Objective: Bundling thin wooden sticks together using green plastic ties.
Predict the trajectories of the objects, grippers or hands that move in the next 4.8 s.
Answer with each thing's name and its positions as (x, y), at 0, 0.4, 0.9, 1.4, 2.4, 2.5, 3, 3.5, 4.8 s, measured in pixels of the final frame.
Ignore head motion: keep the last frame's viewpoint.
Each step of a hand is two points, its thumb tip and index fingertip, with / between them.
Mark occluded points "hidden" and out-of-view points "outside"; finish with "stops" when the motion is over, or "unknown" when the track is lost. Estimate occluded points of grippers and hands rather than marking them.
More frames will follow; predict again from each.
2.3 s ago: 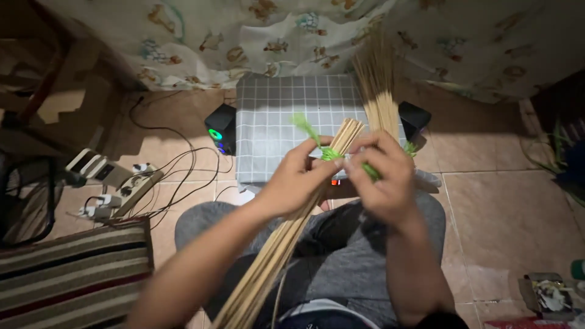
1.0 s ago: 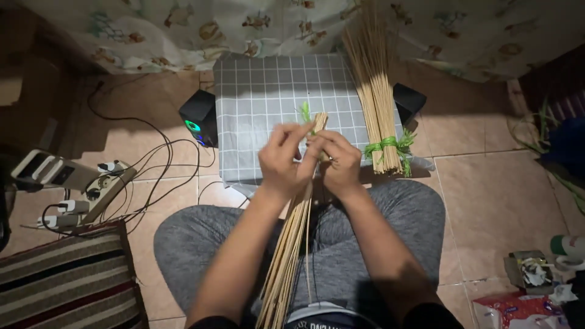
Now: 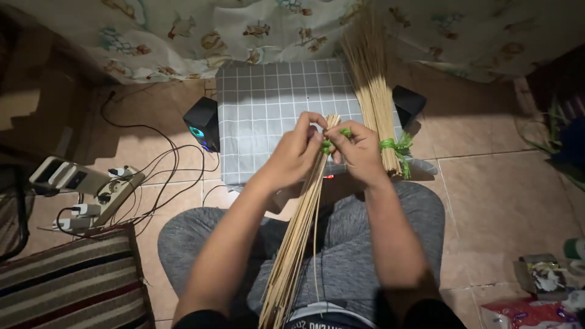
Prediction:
bundle of thin wooden sticks: (298, 230) (299, 226) (297, 222) (296, 221) (296, 220) (293, 222) (307, 228) (238, 142) (350, 106)
green plastic tie: (331, 143) (329, 140) (330, 137) (323, 145) (324, 144) (320, 145) (343, 148) (377, 206) (362, 150)
left hand: (318, 136)/(325, 125) (324, 151)/(322, 134) (320, 147)/(324, 142) (315, 147)/(320, 154) (309, 137)/(310, 139) (298, 129)/(297, 136) (345, 195)/(348, 181) (319, 187)/(324, 182) (298, 152)/(308, 146)
right hand: (330, 132)/(329, 133) (329, 132)/(329, 136) (329, 148)/(341, 114) (329, 143)/(325, 145) (339, 144)/(334, 155) (335, 149)/(331, 162) (370, 142)/(378, 109) (377, 220)/(366, 190) (317, 171)/(321, 148)

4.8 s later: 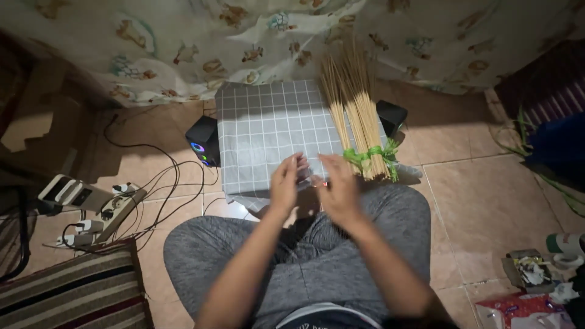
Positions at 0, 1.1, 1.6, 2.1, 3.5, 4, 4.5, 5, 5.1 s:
bundle of thin wooden sticks: (366, 114) (366, 106) (372, 109) (277, 136) (204, 111) (218, 112) (218, 132) (181, 123) (183, 118)
green plastic tie: hidden hidden hidden (338, 208) (303, 167) (295, 179) (295, 164) (295, 169) (294, 177)
left hand: (294, 160)/(302, 156) (256, 149)/(249, 139) (288, 153)/(289, 148) (304, 154)/(322, 132) (278, 138)/(264, 132) (280, 137)/(279, 125) (250, 127)/(252, 131) (235, 126)/(239, 122) (242, 126)/(242, 123)
right hand: (311, 177)/(314, 156) (356, 119)/(372, 108) (376, 142)/(387, 125) (322, 180)/(310, 171) (309, 171)/(307, 158) (308, 178)/(304, 175) (322, 169)/(320, 165) (330, 179)/(337, 144) (338, 184)/(332, 179)

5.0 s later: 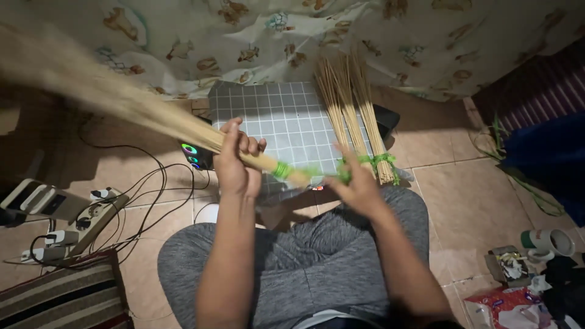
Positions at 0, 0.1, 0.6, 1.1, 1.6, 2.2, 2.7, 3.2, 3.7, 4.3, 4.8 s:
bundle of thin wooden sticks: (174, 121) (174, 117) (197, 131) (181, 140) (160, 134) (136, 151) (135, 136) (153, 128) (116, 153) (225, 103) (284, 134)
green plastic tie: (291, 171) (289, 178) (333, 171) (304, 151) (322, 162) (320, 160) (337, 163) (299, 164) (311, 144) (314, 119) (307, 140)
left hand: (232, 125)/(236, 121) (239, 125)/(238, 122) (258, 132)/(260, 128) (246, 129)/(246, 125) (256, 128)/(252, 123) (220, 131)/(216, 128) (216, 132)/(218, 130) (241, 127)/(241, 127) (162, 138)/(171, 136) (276, 139)/(276, 138) (287, 147)/(284, 150)
right hand: (327, 181)/(335, 146) (334, 185)/(328, 180) (412, 134)/(403, 150) (315, 181)/(322, 157) (354, 159)/(357, 173) (334, 160)/(334, 171) (357, 133)/(342, 144) (292, 168)/(290, 153) (333, 131)/(333, 140) (310, 127)/(328, 110) (284, 209)/(294, 174)

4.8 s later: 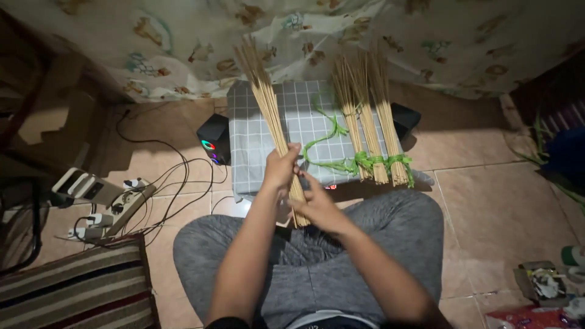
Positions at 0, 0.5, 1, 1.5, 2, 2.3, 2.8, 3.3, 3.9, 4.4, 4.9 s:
bundle of thin wooden sticks: (277, 135) (288, 152) (297, 147) (280, 130) (253, 120) (248, 135) stops
bundle of thin wooden sticks: (386, 121) (386, 121) (386, 121) (386, 121) (386, 121) (383, 120) (402, 117) (361, 129) (242, 108) (235, 112) (182, 133)
green plastic tie: (398, 162) (398, 162) (398, 162) (398, 162) (398, 162) (397, 169) (396, 186) (393, 211) (311, 174) (304, 183) (293, 168)
left hand: (297, 145)/(295, 149) (288, 151)/(283, 149) (273, 146)/(252, 138) (279, 158)/(262, 139) (270, 161)/(259, 131) (269, 166)/(263, 134) (263, 158)/(266, 139) (323, 169)/(311, 136) (294, 131)/(279, 124) (288, 136)/(276, 118) (246, 132)/(236, 128)
right hand: (291, 205)/(304, 172) (284, 195)/(289, 172) (278, 184)/(278, 165) (264, 203)/(268, 177) (276, 216)/(274, 194) (379, 136)/(387, 129) (398, 149)/(412, 139) (368, 185)/(383, 150) (317, 174)/(314, 163) (315, 180)/(311, 179) (292, 202)/(293, 207)

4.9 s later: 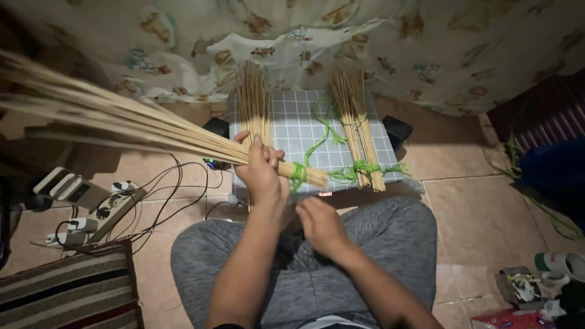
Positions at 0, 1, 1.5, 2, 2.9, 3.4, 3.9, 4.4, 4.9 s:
bundle of thin wooden sticks: (183, 137) (226, 151) (176, 142) (203, 142) (147, 130) (293, 146) (285, 137) (295, 137) (294, 132)
green plastic tie: (298, 175) (299, 178) (288, 168) (315, 171) (402, 164) (402, 173) (395, 177) (388, 169) (375, 170)
left hand: (255, 137)/(244, 133) (249, 141)/(251, 147) (225, 136)/(219, 138) (257, 139)/(249, 141) (209, 139)/(200, 138) (308, 161)/(301, 164) (284, 148)/(271, 140) (292, 149)/(288, 142) (298, 150)/(290, 134)
right hand: (297, 208)/(297, 214) (394, 164)/(393, 184) (366, 179)/(365, 177) (317, 191)/(323, 147) (429, 145)/(417, 148) (417, 150)/(403, 154) (395, 153)/(384, 158) (386, 156)/(375, 161) (371, 157)/(362, 162)

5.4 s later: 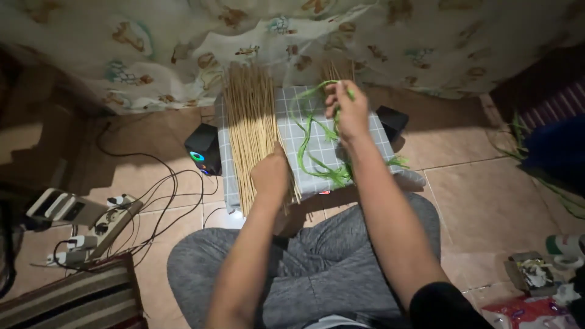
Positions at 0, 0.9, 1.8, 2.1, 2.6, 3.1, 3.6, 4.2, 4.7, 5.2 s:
bundle of thin wooden sticks: (266, 137) (278, 125) stops
bundle of thin wooden sticks: (356, 124) (356, 124) (380, 122) (393, 125) (276, 119) (209, 117) (213, 115) (186, 147) (194, 152) (185, 132)
green plastic tie: (322, 96) (324, 152) stops
green plastic tie: (368, 161) (368, 161) hidden hidden (343, 198) (314, 162) (302, 182) (292, 173) (302, 163) (294, 176)
left hand: (278, 159)/(277, 143) (281, 156)/(276, 147) (225, 206)/(224, 202) (236, 199)/(233, 193) (331, 153)/(331, 133) (285, 141)/(277, 130) (289, 144)/(287, 131) (247, 139)/(249, 135) (259, 139)/(255, 139) (246, 139)/(239, 139)
right hand: (339, 82)/(328, 86) (378, 143)/(381, 137) (381, 161)/(395, 132) (398, 172)/(408, 146) (338, 166)/(330, 142) (305, 190)/(310, 153) (314, 184)/(324, 142) (290, 209)/(293, 214) (351, 157)/(351, 164) (334, 180)/(332, 181)

